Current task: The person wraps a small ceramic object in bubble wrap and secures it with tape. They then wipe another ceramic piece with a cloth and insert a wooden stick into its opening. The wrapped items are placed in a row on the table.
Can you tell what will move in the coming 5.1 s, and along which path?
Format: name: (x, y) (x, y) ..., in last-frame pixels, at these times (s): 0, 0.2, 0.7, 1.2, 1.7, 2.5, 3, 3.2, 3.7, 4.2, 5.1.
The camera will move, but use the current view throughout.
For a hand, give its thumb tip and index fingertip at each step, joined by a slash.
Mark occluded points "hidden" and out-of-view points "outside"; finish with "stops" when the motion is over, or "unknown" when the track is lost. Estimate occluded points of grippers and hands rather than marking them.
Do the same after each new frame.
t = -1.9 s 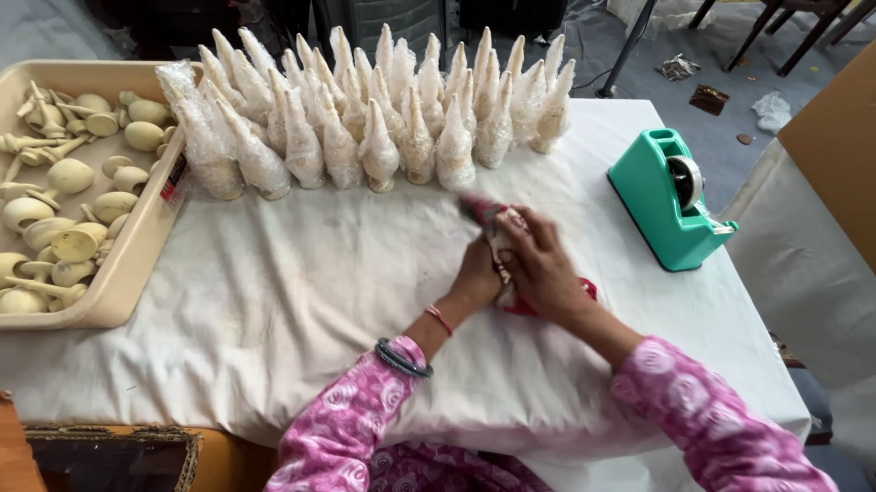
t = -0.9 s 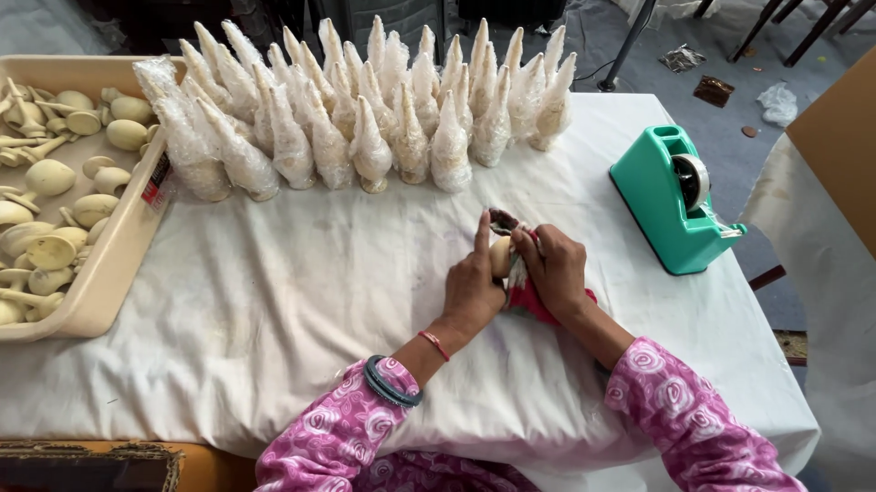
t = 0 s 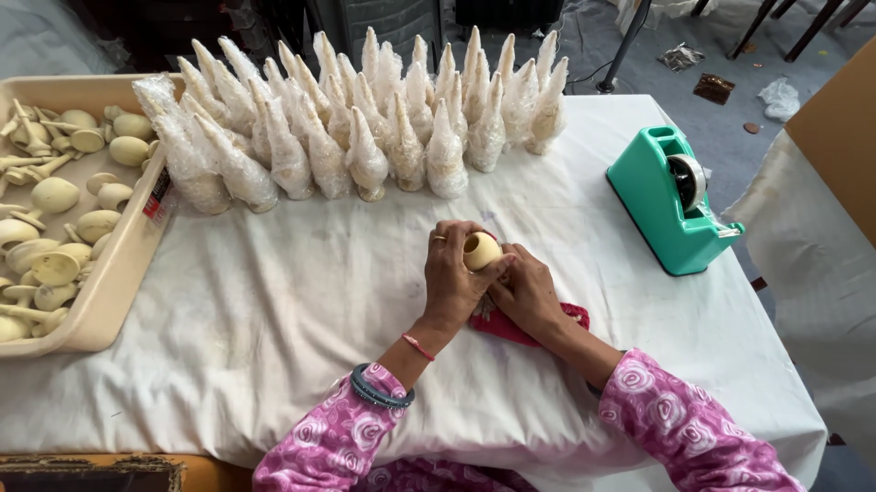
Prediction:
cream goblet-shaped ceramic piece: (480, 251) (483, 250) (497, 251) (483, 242) (486, 247) (486, 259) (492, 274) (498, 274) (493, 244) (501, 247) (473, 231)
red patterned knitted cloth: (513, 313) (512, 312) (512, 313) (521, 308) (542, 277) (526, 299) (518, 315) (536, 297) (521, 317) (518, 310) (531, 291)
left hand: (515, 257)/(477, 227) (510, 258)/(474, 227) (509, 265)/(485, 229) (499, 256)/(475, 216) (504, 259)/(460, 206) (503, 274)/(474, 208) (499, 262)/(486, 229) (510, 275)/(515, 246) (497, 244)/(494, 222) (508, 260)/(491, 222) (482, 243)/(460, 206)
right hand: (487, 277)/(493, 258) (493, 274)/(502, 249) (497, 265)/(501, 249) (495, 266)/(495, 256) (540, 225)/(539, 234) (508, 269)/(504, 244) (491, 285)/(507, 254) (532, 242)/(530, 241) (493, 281)/(494, 254) (500, 271)/(499, 256) (520, 241)/(536, 209)

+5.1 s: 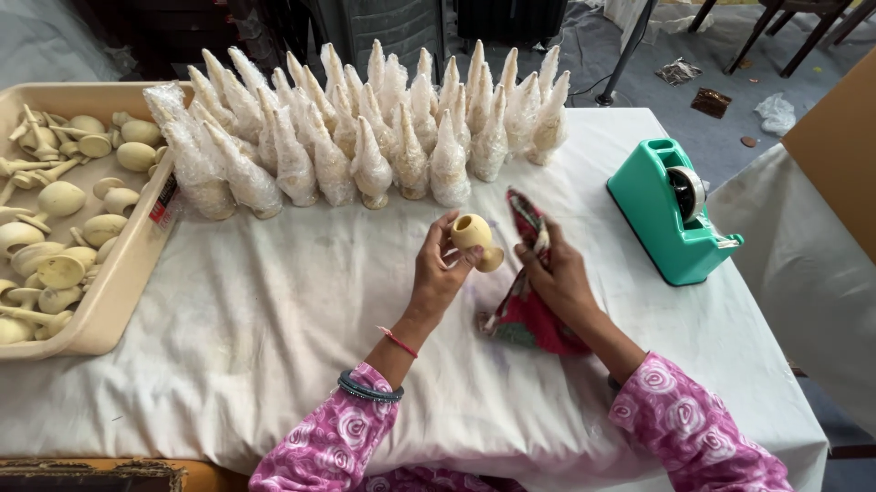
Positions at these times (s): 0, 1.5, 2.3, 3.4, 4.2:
cream goblet-shaped ceramic piece: (474, 238) (492, 248) (486, 238) (487, 245) (482, 238)
red patterned knitted cloth: (531, 298) (516, 315) (514, 307) (517, 317) (519, 330)
left hand: (483, 250)/(461, 213) (504, 260)/(482, 224) (501, 254)/(482, 221) (481, 246)/(485, 221) (487, 253)/(478, 225)
right hand: (520, 247)/(536, 216) (497, 270)/(509, 257) (501, 263)/(503, 247) (508, 256)/(510, 244) (494, 269)/(496, 272)

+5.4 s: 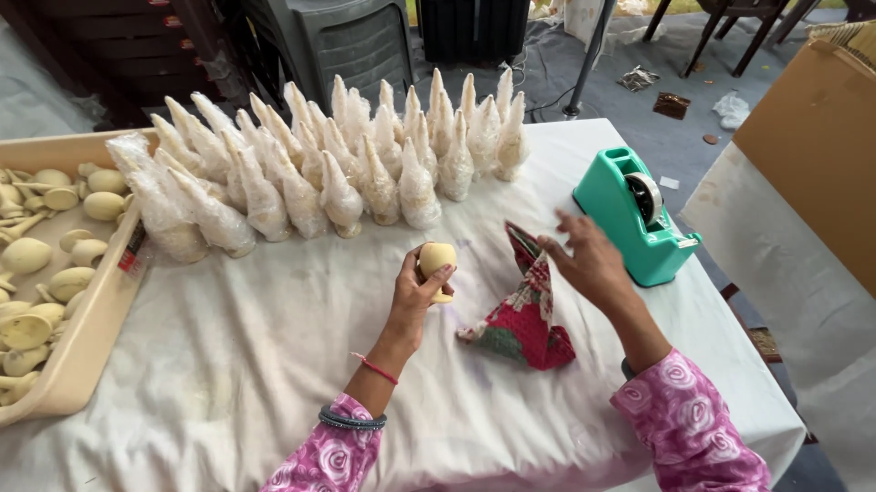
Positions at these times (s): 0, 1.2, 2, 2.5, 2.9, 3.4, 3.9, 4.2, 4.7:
cream goblet-shaped ceramic piece: (438, 264) (447, 267) (476, 292) (448, 267) (461, 266) (461, 283) (481, 286) (477, 278) (466, 266)
red patterned knitted cloth: (524, 317) (548, 277) (549, 285) (539, 295) (534, 293) (465, 271) (501, 300) (494, 288) (509, 284)
left hand: (448, 267)/(437, 249) (449, 265)/(452, 250) (475, 304)/(498, 272) (443, 256)/(454, 252) (474, 282)/(465, 253) (487, 296)/(468, 254) (481, 306)/(453, 239) (486, 309)/(444, 241) (489, 290)/(462, 239)
right hand: (542, 240)/(556, 214) (560, 257)/(555, 243) (549, 230)/(535, 234) (557, 271)/(549, 254) (566, 270)/(567, 261) (465, 294)/(465, 270) (487, 256)/(476, 255) (464, 286)/(477, 252) (520, 241)/(504, 241)

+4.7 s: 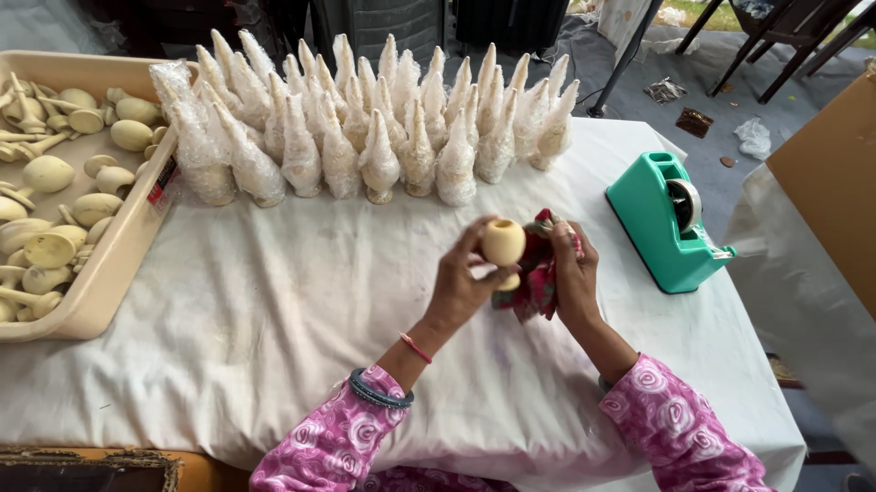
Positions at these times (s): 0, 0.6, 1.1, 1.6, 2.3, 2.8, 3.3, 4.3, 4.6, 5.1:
red patterned knitted cloth: (537, 271) (506, 296) (519, 298) (519, 294) (521, 266) (536, 280) (532, 280) (535, 279) (543, 266) (514, 275)
left hand: (522, 274)/(503, 217) (506, 267)/(494, 216) (515, 277)/(511, 226) (524, 284)/(503, 229) (501, 277)/(493, 226) (497, 259)/(508, 253) (470, 243)/(487, 245) (487, 250)/(496, 249) (515, 273)/(514, 245) (495, 252)/(486, 229)
right hand: (558, 228)/(539, 226) (489, 281)/(494, 247) (507, 279)/(509, 247) (502, 277)/(510, 247) (499, 281)/(512, 241) (503, 285)/(518, 249) (503, 283)/(526, 246) (505, 282)/(527, 245) (539, 247)/(538, 242) (496, 281)/(507, 233)

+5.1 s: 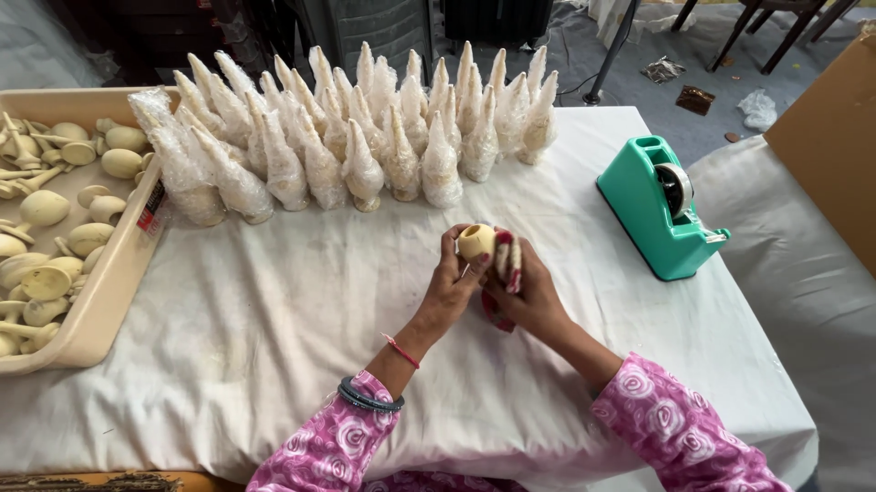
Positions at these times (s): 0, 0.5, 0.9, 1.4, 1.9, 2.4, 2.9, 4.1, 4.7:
cream goblet-shaped ceramic piece: (476, 245) (492, 248) (493, 249) (493, 251) (489, 256) (480, 247) (509, 266) (483, 255) (493, 253)
red patterned knitted cloth: (504, 273) (518, 276) (516, 279) (520, 277) (517, 278) (526, 255) (530, 282) (511, 282) (515, 283)
left hand: (483, 252)/(474, 228) (499, 263)/(482, 231) (498, 263)/(480, 223) (511, 277)/(489, 222) (511, 275)/(479, 234) (493, 262)/(458, 209) (510, 290)/(511, 230) (507, 272)/(477, 230) (506, 277)/(498, 223)
right hand: (486, 281)/(494, 232) (496, 271)/(506, 250) (496, 275)/(501, 249) (499, 273)/(510, 250) (498, 275)/(508, 250) (523, 239)/(531, 228) (529, 238)/(515, 249) (495, 278)/(507, 253) (495, 274)/(505, 246)

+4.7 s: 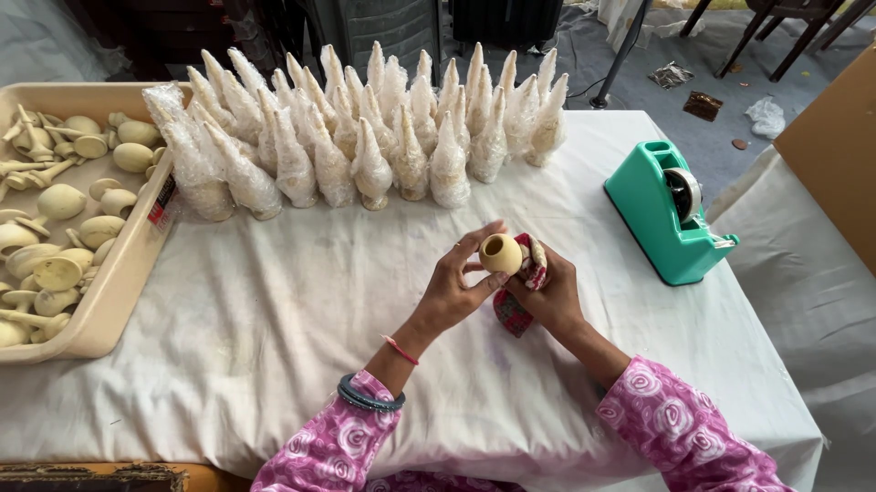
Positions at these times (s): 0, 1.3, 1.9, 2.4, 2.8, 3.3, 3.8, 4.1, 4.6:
red patterned knitted cloth: (521, 284) (516, 288) (527, 290) (648, 303) (646, 289) stops
left hand: (513, 279)/(506, 224) (515, 275)/(488, 235) (511, 269)/(491, 224) (509, 272)/(483, 232) (509, 278)/(482, 224) (456, 241)/(436, 190) (105, 203)/(68, 189) (59, 252)/(52, 252) outside
right hand: (501, 275)/(512, 248) (499, 277)/(508, 246) (514, 262)/(507, 261) (606, 296)/(642, 260) (529, 281)/(540, 228) (498, 258)/(508, 218) (501, 270)/(515, 216) (501, 271)/(512, 222) (502, 273)/(514, 225)

